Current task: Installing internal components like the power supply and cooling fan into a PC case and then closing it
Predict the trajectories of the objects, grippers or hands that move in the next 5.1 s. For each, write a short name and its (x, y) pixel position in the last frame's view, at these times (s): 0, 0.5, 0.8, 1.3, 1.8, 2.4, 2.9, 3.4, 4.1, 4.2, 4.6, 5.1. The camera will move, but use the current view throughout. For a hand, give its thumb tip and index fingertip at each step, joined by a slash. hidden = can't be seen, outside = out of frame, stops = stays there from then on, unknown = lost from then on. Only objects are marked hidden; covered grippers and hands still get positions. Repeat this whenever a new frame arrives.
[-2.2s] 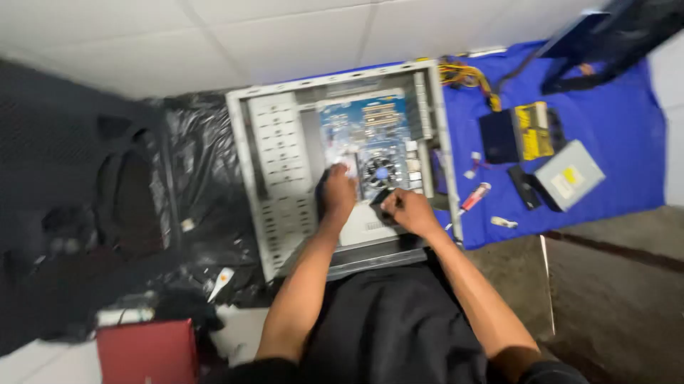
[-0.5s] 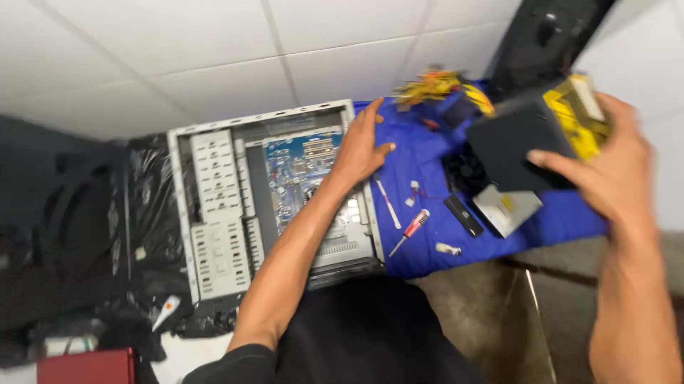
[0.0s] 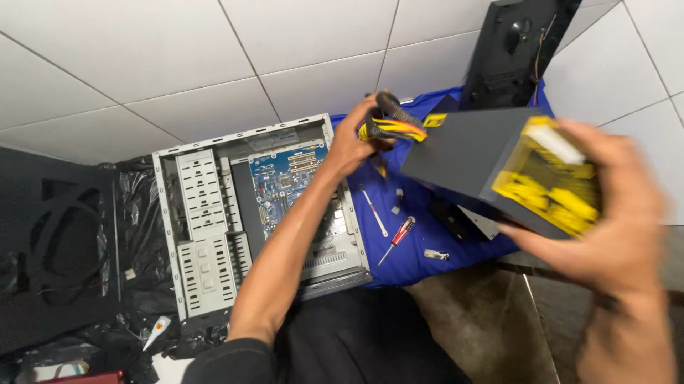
black power supply with yellow label and cables: (502, 171) (399, 205) (283, 242) (306, 264) (309, 267) (335, 270) (344, 270) stops
left hand: (397, 145)/(391, 104) (187, 224)/(173, 173) (165, 280)/(164, 235) (271, 262)/(271, 255) (278, 278)/(272, 264) (280, 268)/(278, 264) (308, 265)/(304, 258) (266, 267)/(265, 255) (250, 289)/(245, 271) (254, 280)/(246, 265) (266, 283)/(262, 267) (255, 275)/(249, 271)
right hand: (504, 225)/(564, 127) (427, 284)/(438, 150) (297, 271)/(275, 215) (320, 281)/(293, 246) (325, 283)/(291, 252) (312, 271)/(301, 267) (252, 180)/(255, 177) (291, 183)/(288, 184) (269, 215)/(274, 206) (267, 216)/(272, 210) (268, 212)/(272, 206) (268, 214)/(275, 204)

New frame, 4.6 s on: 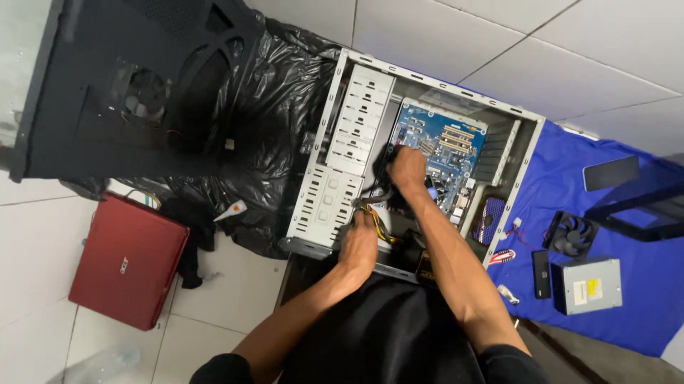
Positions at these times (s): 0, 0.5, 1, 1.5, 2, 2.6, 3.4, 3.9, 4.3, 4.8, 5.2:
black PC case front panel: (643, 203) (643, 203) (643, 203) (643, 203) (643, 203) (643, 203) (643, 203) (643, 203) (643, 203) (643, 203) outside
left hand: (366, 238)/(368, 219) (355, 220)/(348, 211) (398, 173)/(384, 163) (394, 159)/(379, 151) (383, 166)/(376, 161) (385, 172)/(380, 163) (380, 166)/(383, 155) (292, 181)/(279, 165) (308, 197)/(302, 187) (320, 182)/(304, 175) (597, 260)/(614, 242)
right hand: (394, 166)/(398, 160) (390, 165)/(399, 158) (394, 174)/(391, 168) (387, 173)/(386, 168) (383, 176)/(383, 171) (389, 178)/(387, 173) (407, 233)/(405, 216) (443, 252)/(442, 244) (480, 236)/(480, 226) (665, 198)/outside outside

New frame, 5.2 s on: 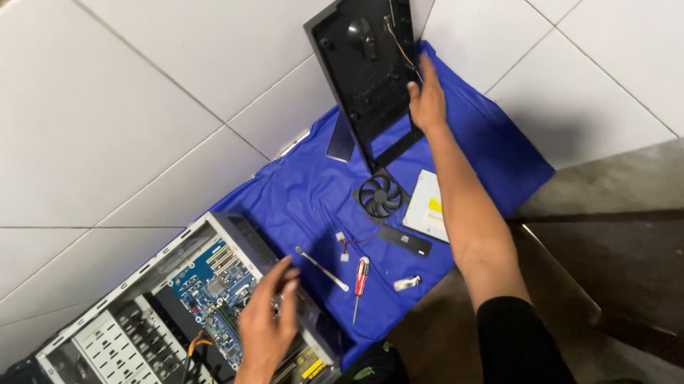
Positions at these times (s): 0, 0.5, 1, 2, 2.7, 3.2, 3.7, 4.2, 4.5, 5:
black PC case front panel: (369, 75) (328, 89) (4, 369) (145, 340) (164, 340) (168, 342) (172, 343) (197, 320) (204, 309) (204, 315)
left hand: (295, 286)/(288, 260) (270, 254)/(221, 217) outside outside outside outside outside outside outside outside
right hand: (413, 84)/(425, 54) (395, 79)/(386, 61) outside outside (74, 380)/(55, 382) (178, 328)/(174, 324) (178, 332)/(177, 329) (163, 310)/(153, 294) outside (51, 358)/(12, 350)

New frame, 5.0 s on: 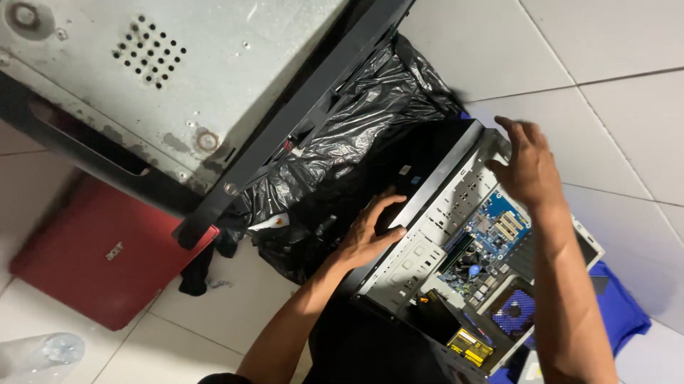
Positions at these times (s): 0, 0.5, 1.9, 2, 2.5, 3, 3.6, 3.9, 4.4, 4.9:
black PC case front panel: (411, 192) (419, 187) (405, 201) (405, 203) (400, 206) (421, 217) (422, 223) (418, 205) (440, 227) (453, 214)
left hand: (406, 234)/(403, 198) (408, 230)/(411, 197) (373, 288)/(356, 259) (369, 288)/(355, 255) (348, 231)/(341, 225) (368, 231)/(359, 241) (412, 194)/(395, 196) (401, 166)/(386, 160) (442, 227)/(430, 189) (436, 237)/(421, 200)
right hand: (492, 164)/(500, 121) (490, 157)/(493, 134) (437, 184)/(425, 177) (436, 188)/(430, 183) (364, 283)/(378, 275) (384, 296)/(400, 289) (390, 304)/(402, 295) (395, 296)/(406, 288) (392, 298)/(392, 282) (473, 264)/(467, 255)

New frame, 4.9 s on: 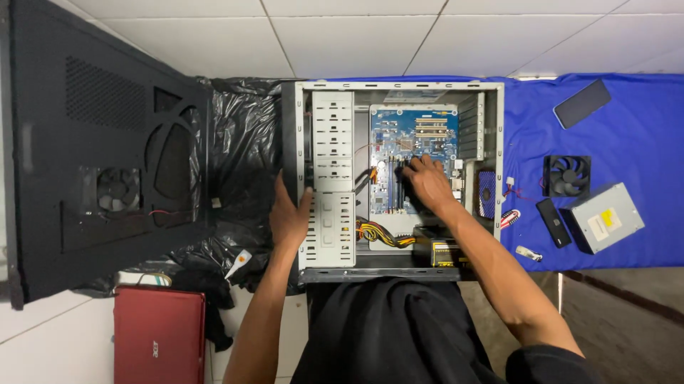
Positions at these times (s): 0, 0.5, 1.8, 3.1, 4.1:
left hand: (307, 189)/(280, 171) (306, 189)/(279, 171) (305, 188)/(279, 172) (332, 197)/(306, 180) (364, 135)/(371, 136)
right hand: (415, 180)/(405, 177) (403, 124)/(399, 124) (379, 139)/(377, 135) (556, 223)/(560, 219) (507, 233)/(503, 228)

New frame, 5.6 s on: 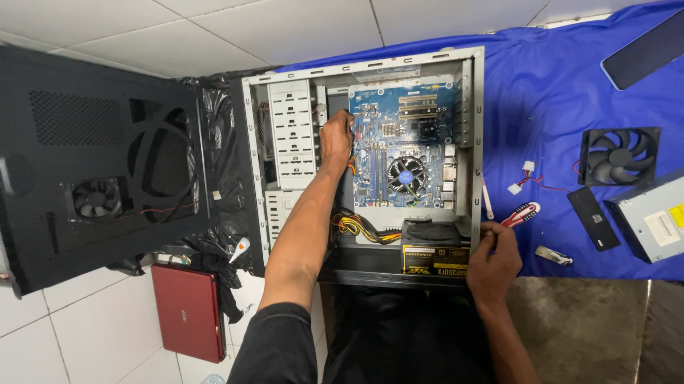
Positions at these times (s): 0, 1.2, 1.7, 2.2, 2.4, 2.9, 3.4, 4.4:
silver optical drive with yellow sticker: (657, 221) outside outside outside outside (389, 263) (166, 282) (233, 252)
left hand: (349, 121)/(352, 124) (574, 227)/(589, 208) (618, 270)/(624, 247) (639, 215)/(628, 196) (657, 225)/(642, 207) (335, 301)/(334, 257) (167, 289)/(163, 269) (231, 254)/(237, 243)
right hand: (496, 231)/(485, 225) (659, 214)/outside (648, 207)/outside outside outside (391, 287)/(421, 244) (224, 285)/(224, 265) (258, 260)/(265, 245)

